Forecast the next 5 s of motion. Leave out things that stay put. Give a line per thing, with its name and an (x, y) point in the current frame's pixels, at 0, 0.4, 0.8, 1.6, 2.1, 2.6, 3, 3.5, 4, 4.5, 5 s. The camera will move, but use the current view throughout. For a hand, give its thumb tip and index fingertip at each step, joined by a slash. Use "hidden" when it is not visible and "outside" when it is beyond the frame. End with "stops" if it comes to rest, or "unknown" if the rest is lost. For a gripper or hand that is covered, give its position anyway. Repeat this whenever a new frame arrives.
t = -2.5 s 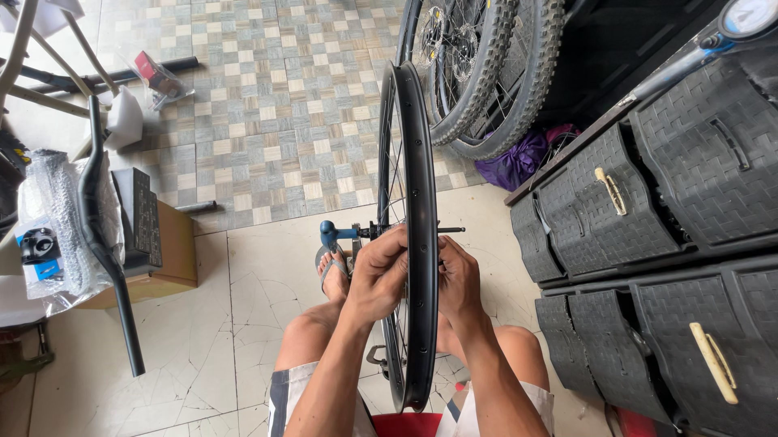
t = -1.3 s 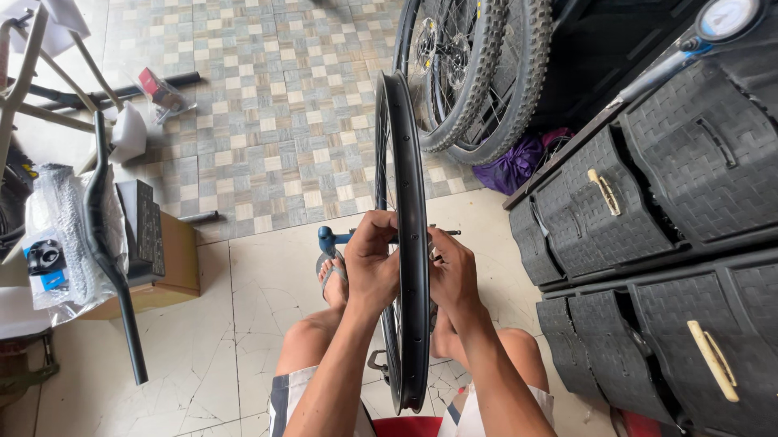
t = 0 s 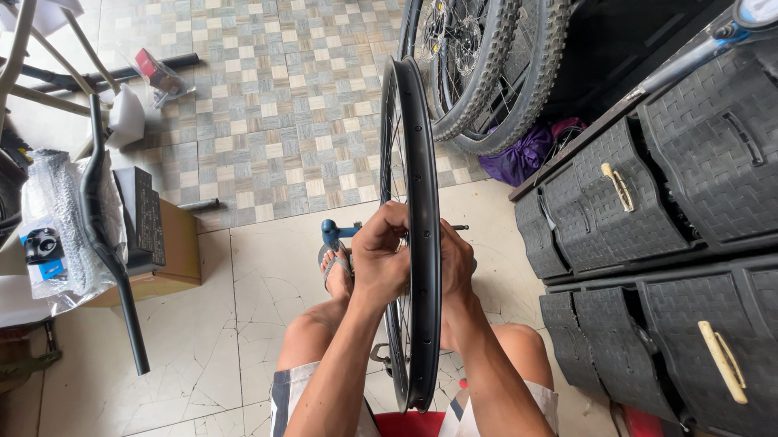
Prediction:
small silver spoke wrench: (402, 243) (399, 252) (402, 259) (405, 255) hidden hidden hidden hidden hidden hidden hidden
left hand: (429, 237)/(418, 228) (426, 255)/(426, 242) (428, 257)/(437, 243) (425, 260)/(425, 250) (424, 254)/(430, 248) (397, 247)/(409, 232) (438, 241)/(413, 220) (420, 240)/(417, 231) (423, 246)/(419, 239) (421, 257)/(425, 251) (423, 260)/(429, 247)
right hand: (421, 235)/(417, 223) (422, 240)/(422, 224) (422, 242)/(425, 236) (419, 245)/(421, 233) (418, 245)/(423, 234) (423, 253)/(426, 244) (432, 261)/(433, 235) (426, 241)/(423, 235) (427, 248)/(425, 241) stops

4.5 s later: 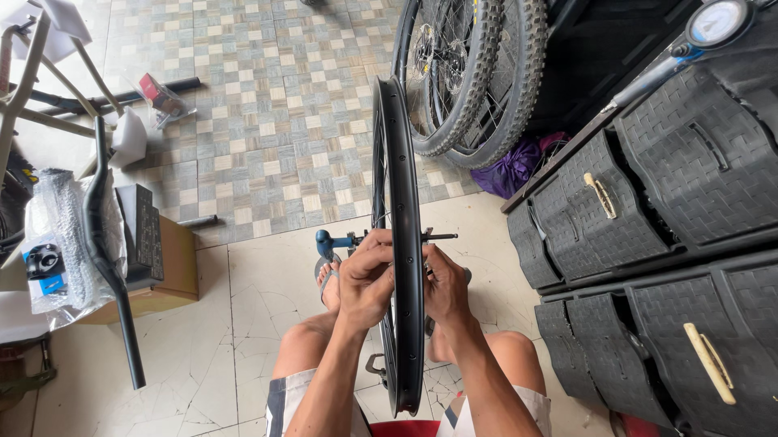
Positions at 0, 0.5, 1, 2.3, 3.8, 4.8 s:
black bicycle wheel without tire: (401, 245) (402, 245) (401, 246) (400, 246) (360, 254) (428, 248)
small black spoke holder tool: hidden hidden hidden (441, 264) (356, 267) hidden
left hand: (407, 266)/(410, 260) (409, 269)/(414, 256) (413, 271)/(409, 259) (384, 277)/(382, 268) (379, 232)/(372, 226) (419, 201)/(410, 193)
right hand: (412, 259)/(414, 256) (416, 258)/(415, 253) (415, 263)/(416, 261) (413, 247)/(409, 233) (362, 252)/(356, 248) outside

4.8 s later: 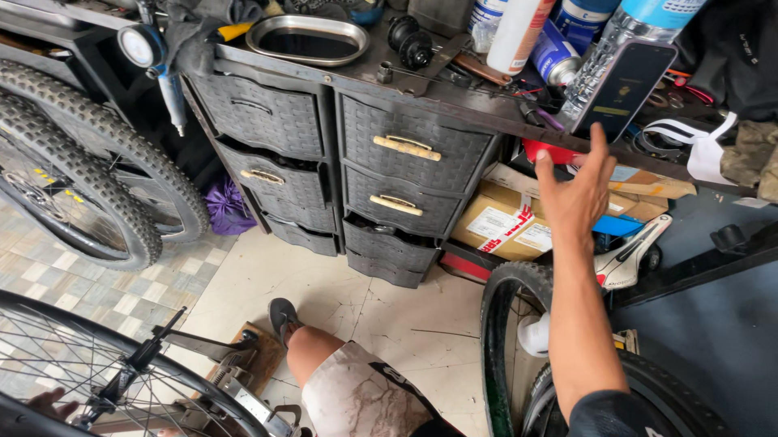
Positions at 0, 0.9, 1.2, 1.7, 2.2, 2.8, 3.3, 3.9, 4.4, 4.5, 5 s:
black bicycle wheel without tire: (115, 386) (93, 411) (76, 417) (69, 432) (81, 431) (55, 428) (45, 428) (38, 430) (60, 423) stops
left hand: (38, 379)/(17, 385) (58, 436)/outside (44, 434)/(30, 436) (59, 417)/(40, 421) (59, 428)/(52, 423) outside outside outside (31, 419)/(14, 422) (36, 420)/(21, 421) (30, 427)/(11, 431)
right hand: (543, 157)/(601, 125) (409, 224)/(443, 187) (166, 414)/(166, 388) (81, 423)/(65, 401) (97, 414)/(107, 407) (91, 417)/(98, 409) (93, 417)/(96, 412) (86, 426)/(97, 412) (93, 403)/(89, 395) (88, 407)/(81, 397) (102, 407)/(95, 398)

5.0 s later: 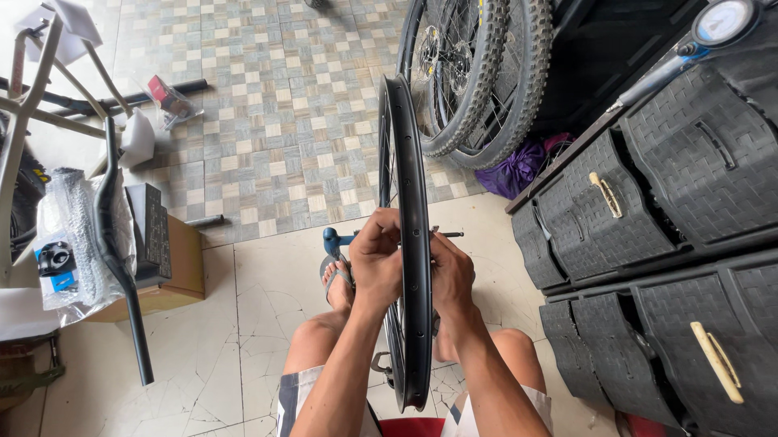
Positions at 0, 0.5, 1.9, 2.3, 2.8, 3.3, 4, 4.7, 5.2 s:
left hand: (422, 237)/(414, 227) (419, 252)/(420, 244) (422, 283)/(423, 275) (421, 289)/(427, 276) (422, 283)/(421, 272) (423, 283)/(425, 271) (425, 257)/(414, 240) (418, 238)/(419, 229) (421, 244)/(415, 234)
right hand: (417, 249)/(416, 236) (419, 254)/(417, 248) (418, 275)/(419, 267) (413, 276)/(422, 278) (419, 276)/(419, 268) (418, 276)/(418, 269) (425, 263)/(429, 244) (418, 243)/(423, 236) (420, 245)/(420, 233)

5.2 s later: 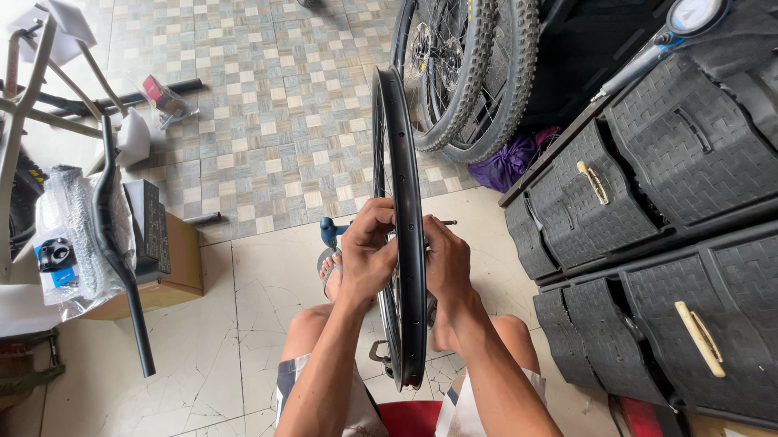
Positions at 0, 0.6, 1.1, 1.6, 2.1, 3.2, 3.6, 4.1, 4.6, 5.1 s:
small black spoke holder tool: hidden hidden hidden hidden (429, 270) (436, 259) (436, 262) (448, 269) (464, 277) (459, 278)
left hand: (412, 233)/(406, 223) (416, 241)/(407, 232) (413, 248)/(409, 242) (412, 251)/(410, 241) (391, 217)/(382, 200) (413, 247)/(408, 243) (414, 255)/(410, 242) (416, 256)/(420, 246) (420, 261)/(417, 251) (419, 262)/(413, 254)
right hand: (411, 236)/(412, 224) (414, 242)/(416, 223) (412, 244)/(412, 226) (414, 248)/(414, 228) (413, 268)/(411, 252) (417, 247)/(415, 238) (416, 251)/(414, 243) (449, 238)/(436, 241) (431, 269)/(436, 276) (427, 270)/(434, 278)

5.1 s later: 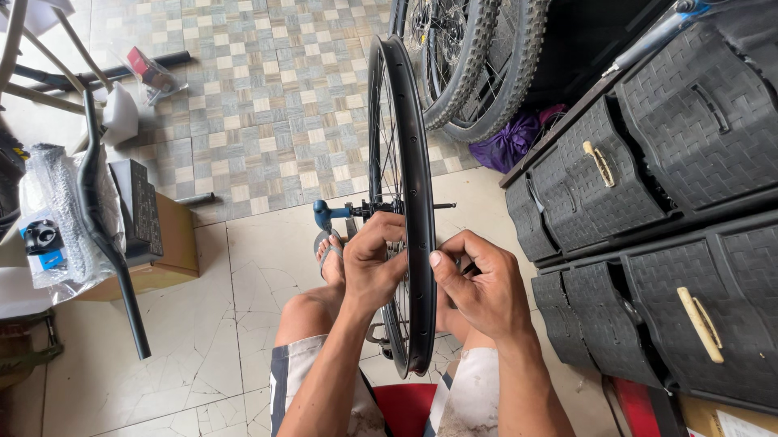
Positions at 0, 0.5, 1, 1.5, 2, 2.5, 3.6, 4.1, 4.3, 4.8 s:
small silver spoke wrench: (395, 248) (394, 255) (395, 255) (391, 259) (392, 242) (392, 224) hidden hidden hidden hidden
small black spoke holder tool: (466, 266) (465, 269) (465, 273) (467, 281) (483, 248) (462, 249) hidden hidden hidden (448, 223)
left hand: (423, 248)/(417, 240) (420, 251)/(425, 239) (421, 254)/(416, 249) (411, 264)/(416, 253) (418, 207)/(402, 195) (413, 217)/(414, 204) (416, 215)/(410, 202) (414, 215)/(413, 204) (413, 214)/(415, 204) (403, 202)/(408, 204)
right hand: (433, 257)/(439, 265) (434, 260)/(441, 268) (430, 264)/(440, 270) (433, 274)/(441, 279) (450, 227)/(446, 229) (427, 233)/(430, 244) (408, 221)/(414, 201) (407, 221)/(411, 200) (406, 221)/(412, 199) (452, 196)/(432, 198)

